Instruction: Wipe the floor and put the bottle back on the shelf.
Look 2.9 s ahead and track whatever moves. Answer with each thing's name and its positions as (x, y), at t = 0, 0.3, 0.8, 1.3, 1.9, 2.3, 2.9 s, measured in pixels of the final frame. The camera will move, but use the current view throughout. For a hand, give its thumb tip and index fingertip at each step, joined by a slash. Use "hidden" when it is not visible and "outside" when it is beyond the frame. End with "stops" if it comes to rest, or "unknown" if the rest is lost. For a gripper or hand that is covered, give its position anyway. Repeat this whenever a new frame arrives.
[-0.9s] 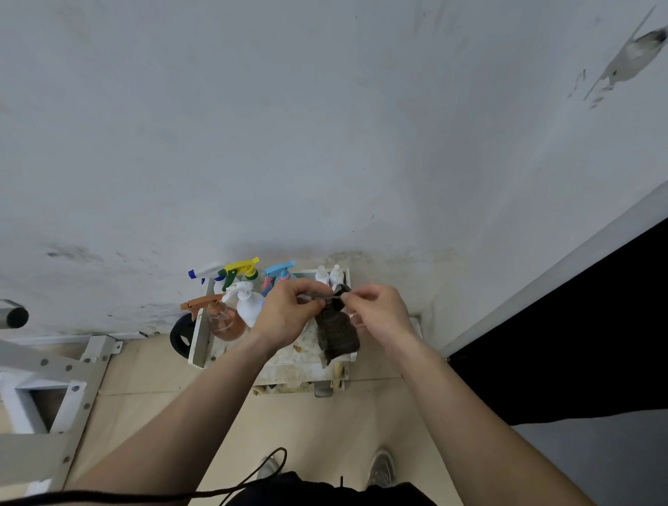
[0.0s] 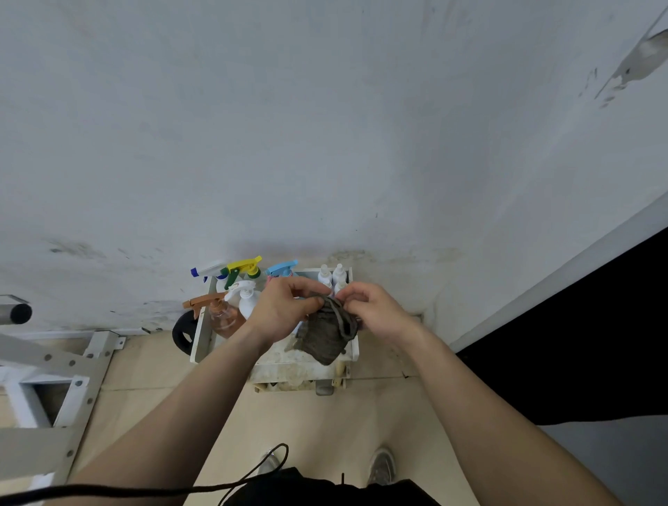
dark brown cloth: (327, 331) (338, 332) (335, 329) (333, 340) (336, 329) (379, 331) (348, 335)
left hand: (318, 300)/(325, 292) (316, 298)/(321, 289) (313, 309)/(324, 302) (313, 315)/(324, 311) (312, 300)/(321, 301) (359, 329)/(362, 327) (321, 349)/(313, 340)
right hand: (346, 307)/(335, 304) (333, 309)/(330, 300) (356, 311)/(355, 318) (364, 328)/(353, 322) (353, 316)/(354, 297) (380, 295)/(370, 291) (373, 341)/(368, 329)

